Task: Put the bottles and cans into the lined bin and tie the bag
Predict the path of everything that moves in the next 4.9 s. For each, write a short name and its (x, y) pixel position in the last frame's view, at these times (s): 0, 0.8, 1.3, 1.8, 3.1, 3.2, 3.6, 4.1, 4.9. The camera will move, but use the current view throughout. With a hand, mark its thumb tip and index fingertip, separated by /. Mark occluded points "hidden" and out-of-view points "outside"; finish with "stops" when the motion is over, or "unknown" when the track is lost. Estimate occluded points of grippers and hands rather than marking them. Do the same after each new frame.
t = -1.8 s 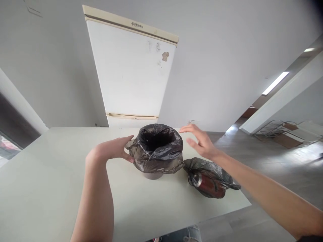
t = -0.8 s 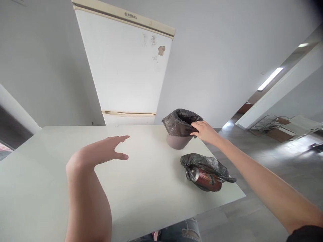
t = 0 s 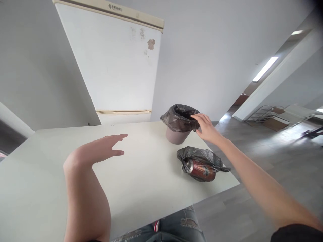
loose black plastic bag: (200, 163) (201, 165) (163, 157) (141, 150) (133, 146) (138, 145) (140, 146) (141, 146) (134, 150)
left hand: (124, 151)/(125, 136) (127, 151)/(127, 138) (136, 155)/(137, 150) (133, 147)/(131, 147) (136, 151)/(138, 150) (137, 151)/(139, 151) (136, 153)/(142, 151) (138, 156)/(141, 155) (113, 150)/(113, 149)
right hand: (197, 129)/(192, 117) (225, 163)/(217, 158) (179, 152)/(176, 151) (159, 143)/(159, 147) (149, 158)/(150, 150) (152, 154)/(153, 150) (160, 143)/(160, 143) (162, 140)/(162, 143) (147, 165)/(144, 158)

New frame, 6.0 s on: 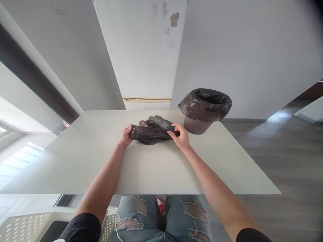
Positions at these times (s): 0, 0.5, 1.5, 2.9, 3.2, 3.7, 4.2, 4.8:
loose black plastic bag: (152, 130) (154, 132) (154, 130) (151, 129) (151, 129) (153, 131) (156, 128) (159, 129)
clear plastic bottle with teal cap: hidden hidden hidden (169, 147) (161, 150) (118, 118) (103, 117) (103, 118)
left hand: (132, 125)/(132, 130) (130, 128)/(134, 129) (132, 124)/(132, 121) (129, 121)/(128, 120) (147, 147)/(157, 144) (114, 128)/(131, 121) (115, 124)/(103, 121) (110, 123)/(95, 123)
right hand: (168, 132)/(170, 128) (178, 126)/(176, 128) (165, 138)/(162, 137) (183, 124)/(178, 123) (175, 129)/(174, 127) (166, 138)/(163, 139) (173, 131)/(168, 127) (165, 140)/(158, 134)

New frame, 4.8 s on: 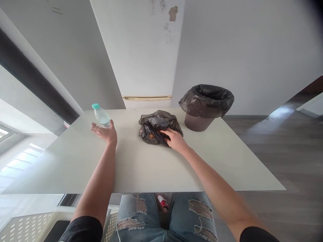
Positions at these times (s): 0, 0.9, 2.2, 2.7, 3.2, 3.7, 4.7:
orange soda can: hidden (169, 133) (156, 138) (123, 119) (126, 123) stops
left hand: (110, 123)/(95, 122) (143, 129)/(144, 130) (150, 145)/(155, 132) (128, 121)/(120, 117) (132, 126)/(122, 122) (133, 122)/(128, 116) (138, 127)/(145, 126)
right hand: (166, 138)/(159, 132) (166, 138)/(163, 125) (156, 146)/(158, 130) (171, 132)/(168, 132) (176, 130)/(172, 128) (177, 131)/(178, 127) (189, 119)/(184, 123)

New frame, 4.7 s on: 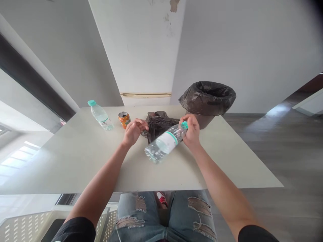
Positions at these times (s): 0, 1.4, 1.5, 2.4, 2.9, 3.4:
loose black plastic bag: (160, 126) (164, 136) (164, 137) (167, 136) (172, 137) (173, 136)
clear plastic bottle with teal cap: (166, 143) (88, 137) (86, 138) stops
left hand: (137, 124)/(144, 124) (100, 143)/(77, 134) (99, 144)/(75, 137) (145, 125)/(144, 119) (151, 130)/(153, 131) (151, 128)/(155, 122)
right hand: (190, 117)/(185, 121) (159, 138)/(154, 129) (160, 138)/(156, 132) (161, 136)/(155, 128) (163, 133)/(161, 124) (165, 131)/(166, 121)

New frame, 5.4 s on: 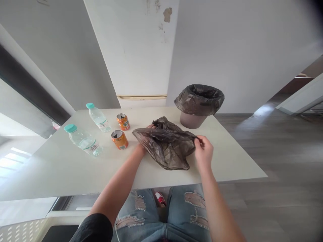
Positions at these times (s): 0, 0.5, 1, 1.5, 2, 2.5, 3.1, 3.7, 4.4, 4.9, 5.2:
loose black plastic bag: (167, 143) (170, 148) (167, 159) (167, 158) (165, 153) (165, 148) (161, 152) (160, 153) (172, 158) (177, 162) (199, 119)
right hand: (196, 140)/(194, 138) (207, 163)/(207, 169) (210, 184)/(204, 187) (173, 123)/(171, 122) (174, 122)/(173, 122) (173, 121)/(172, 118) (172, 121)/(173, 120) (164, 143)/(167, 140) (227, 176)/(225, 174) (218, 152)/(220, 154) outside

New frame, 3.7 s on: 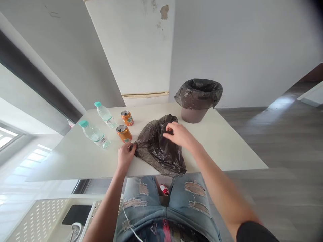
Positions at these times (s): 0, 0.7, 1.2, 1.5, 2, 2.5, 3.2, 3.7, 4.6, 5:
loose black plastic bag: (160, 146) (170, 149) (173, 153) (180, 110) (172, 156) (170, 165) (185, 144) (178, 151) (169, 145) (167, 145)
left hand: (135, 145)/(130, 152) (124, 166)/(125, 166) (124, 149)/(127, 145) (107, 111)/(112, 100) (125, 163)/(140, 156) (131, 159)/(141, 155) (122, 147)/(117, 138) (137, 152)/(153, 150) unknown
right hand: (163, 136)/(166, 134) (222, 166)/(220, 164) (212, 143)/(215, 145) (285, 67)/(284, 67) (200, 167)/(198, 172) (202, 169)/(198, 162) (213, 117)/(205, 113) (204, 132)/(201, 130) (205, 140)/(204, 136) (193, 144)/(188, 134)

